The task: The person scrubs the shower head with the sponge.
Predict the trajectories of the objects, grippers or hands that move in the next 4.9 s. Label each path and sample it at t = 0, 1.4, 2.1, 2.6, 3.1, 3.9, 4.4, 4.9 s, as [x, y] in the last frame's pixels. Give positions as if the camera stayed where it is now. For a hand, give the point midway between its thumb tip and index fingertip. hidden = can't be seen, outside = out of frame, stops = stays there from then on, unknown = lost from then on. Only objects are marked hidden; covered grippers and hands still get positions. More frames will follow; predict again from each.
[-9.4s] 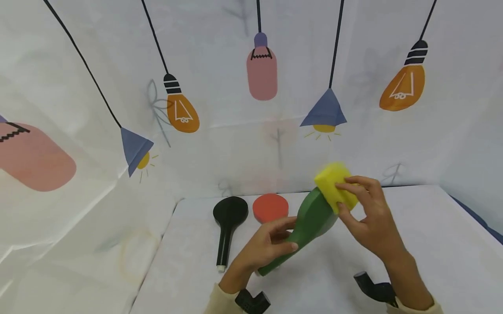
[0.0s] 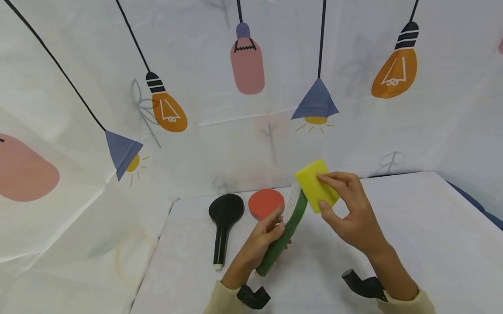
yellow sponge: [317, 186] [270, 237] [313, 195] [318, 186] [305, 196] [311, 189] [307, 192] [294, 204]
green shower head: [292, 218] [255, 195] [277, 204] [295, 215] [289, 210] [292, 214] [300, 224] [299, 215]
left hand: [288, 216] [253, 200] [272, 210] [288, 220] [281, 212] [284, 212] [294, 218] [284, 211]
right hand: [324, 194] [279, 249] [321, 207] [322, 197] [309, 209] [315, 201] [313, 203] [299, 218]

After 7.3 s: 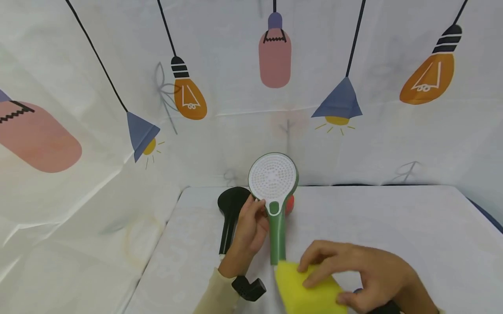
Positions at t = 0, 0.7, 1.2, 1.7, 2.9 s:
yellow sponge: [308, 290] [306, 202] [278, 235] [286, 291] [298, 211]
green shower head: [274, 190] [284, 208] [261, 202] [257, 201] [277, 207]
left hand: [265, 195] [277, 197] [269, 198] [262, 193] [263, 190]
right hand: [318, 287] [310, 210] [283, 243] [290, 300] [302, 218]

